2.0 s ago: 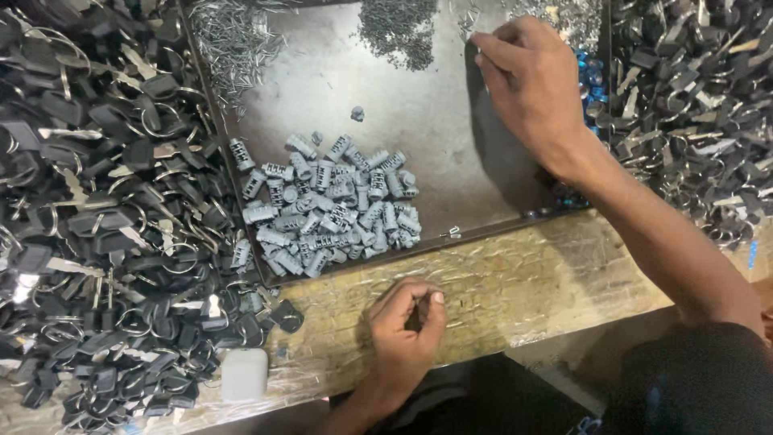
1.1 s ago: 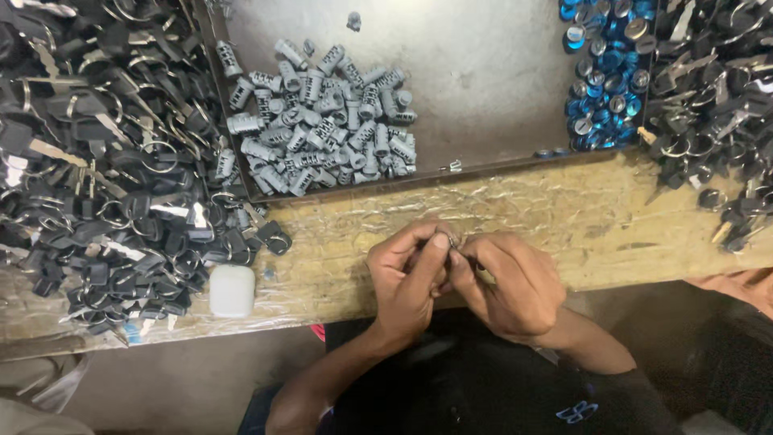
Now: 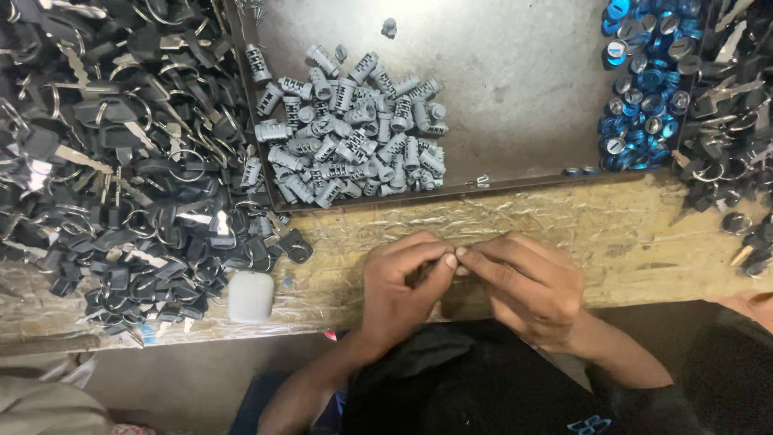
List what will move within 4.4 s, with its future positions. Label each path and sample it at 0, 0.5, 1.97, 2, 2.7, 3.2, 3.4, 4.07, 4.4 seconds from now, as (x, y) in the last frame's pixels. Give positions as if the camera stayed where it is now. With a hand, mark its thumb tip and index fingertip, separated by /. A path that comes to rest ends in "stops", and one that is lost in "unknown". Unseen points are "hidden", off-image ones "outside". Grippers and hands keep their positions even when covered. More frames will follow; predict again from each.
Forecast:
grey lock cylinder: hidden hidden (506, 268) (506, 269) (499, 283) (445, 257) (448, 261) (465, 264) (443, 257)
left hand: (451, 261)/(459, 255) (437, 257)/(443, 259) (492, 269)/(495, 275) (493, 270)/(496, 276) (493, 282)/(489, 278) (440, 248)/(442, 241) (442, 257)/(444, 253) (461, 264)/(463, 257) (442, 255)/(441, 248)
right hand: (488, 280)/(471, 256) (433, 177)/(421, 148) (513, 268)/(506, 250) (512, 268)/(503, 252) (531, 290)/(509, 264) (568, 193)/(563, 185) (612, 75)/(626, 60) (576, 84)/(599, 94) (560, 179)/(564, 150)

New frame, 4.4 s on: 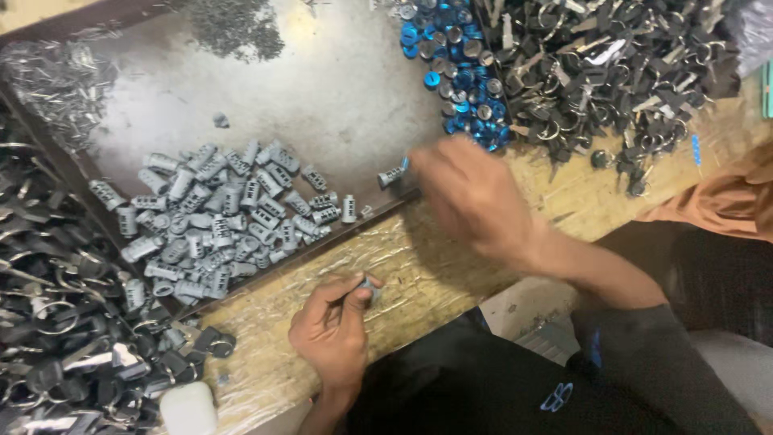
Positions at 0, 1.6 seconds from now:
blue metal lock cap: (406, 163) (379, 292)
right hand: (428, 181)/(412, 158) (646, 67)/(685, 44)

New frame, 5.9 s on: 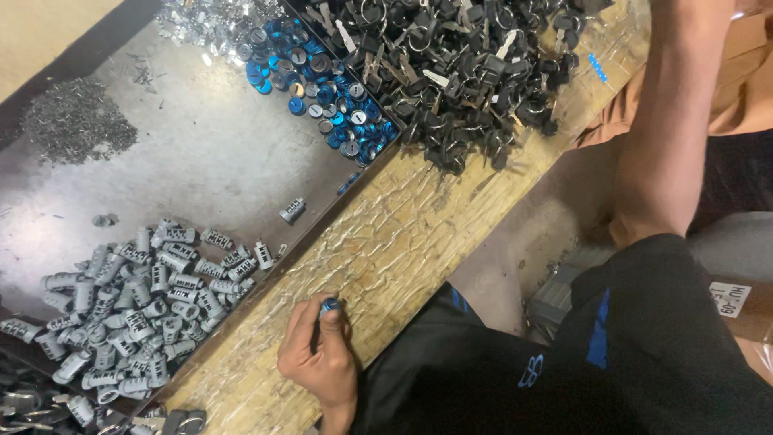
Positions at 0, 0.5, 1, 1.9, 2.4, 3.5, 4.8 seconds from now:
grey lock cylinder: (329, 309) (330, 308) (327, 313) (315, 330) (309, 287) (301, 305) (301, 305)
blue metal lock cap: (330, 304) (331, 304) (328, 308) (322, 323) (320, 276) (314, 292) (314, 292)
bunch of black-headed keys: hidden hidden (537, 127) (363, 296) (337, 246) stops
left hand: (330, 302)/(331, 295) (331, 302)/(330, 294) (330, 305)/(336, 298) (327, 325)/(315, 304) (350, 286)/(341, 260) (314, 302)/(310, 299) (339, 308)/(341, 308)

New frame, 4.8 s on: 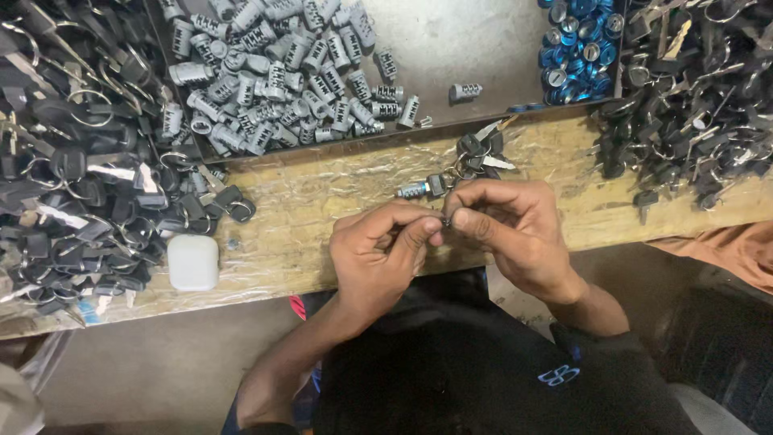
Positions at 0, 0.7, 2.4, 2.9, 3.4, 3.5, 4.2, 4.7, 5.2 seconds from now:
left hand: (436, 217)/(437, 219) (417, 220)/(413, 222) (407, 204)/(404, 204) (422, 212)/(434, 213) (424, 234)/(434, 226) (421, 234)/(432, 227) (411, 226)/(418, 221) (395, 216)/(400, 214) (395, 216)/(401, 215)
right hand: (458, 217)/(451, 218) outside unknown

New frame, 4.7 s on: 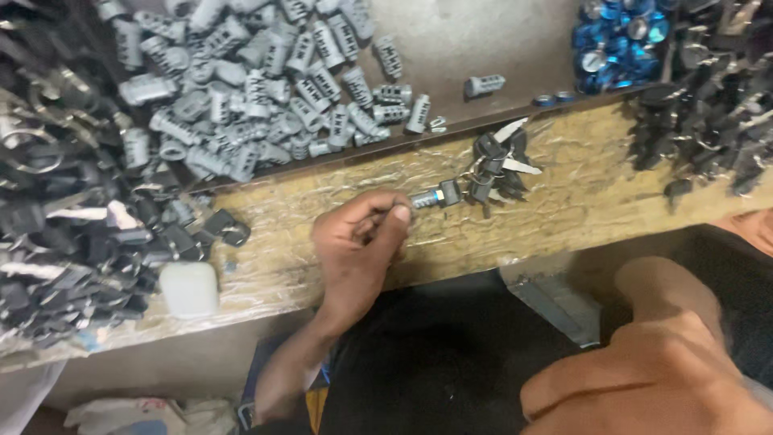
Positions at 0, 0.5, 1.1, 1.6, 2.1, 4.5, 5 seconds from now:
grey lock cylinder: (484, 85) (484, 85) (495, 157) (466, 237) (460, 238) hidden hidden
left hand: (401, 212)/(406, 209) (402, 213)/(408, 211) (414, 212)/(423, 219) (448, 232)/(450, 234) (447, 232)/(440, 228) (580, 234)/(598, 203) (504, 220)/(512, 191)
right hand: (564, 424)/(541, 415) (547, 269)/(515, 234) (502, 161)/(505, 132) (479, 245)/(479, 222) (463, 243)/(474, 223) (570, 169)/(586, 155) (479, 132)/(497, 115)

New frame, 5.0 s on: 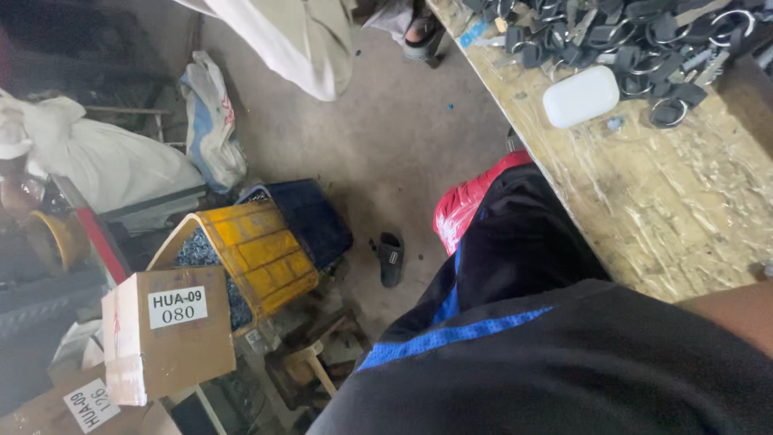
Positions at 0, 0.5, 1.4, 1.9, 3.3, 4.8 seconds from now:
grey lock cylinder: hidden hidden (695, 275) (690, 282) (698, 279) (747, 319)
blue metal lock cap: hidden hidden hidden outside (703, 282) (755, 330)
right hand: (727, 332)/(755, 344) outside outside outside outside (751, 381)/outside

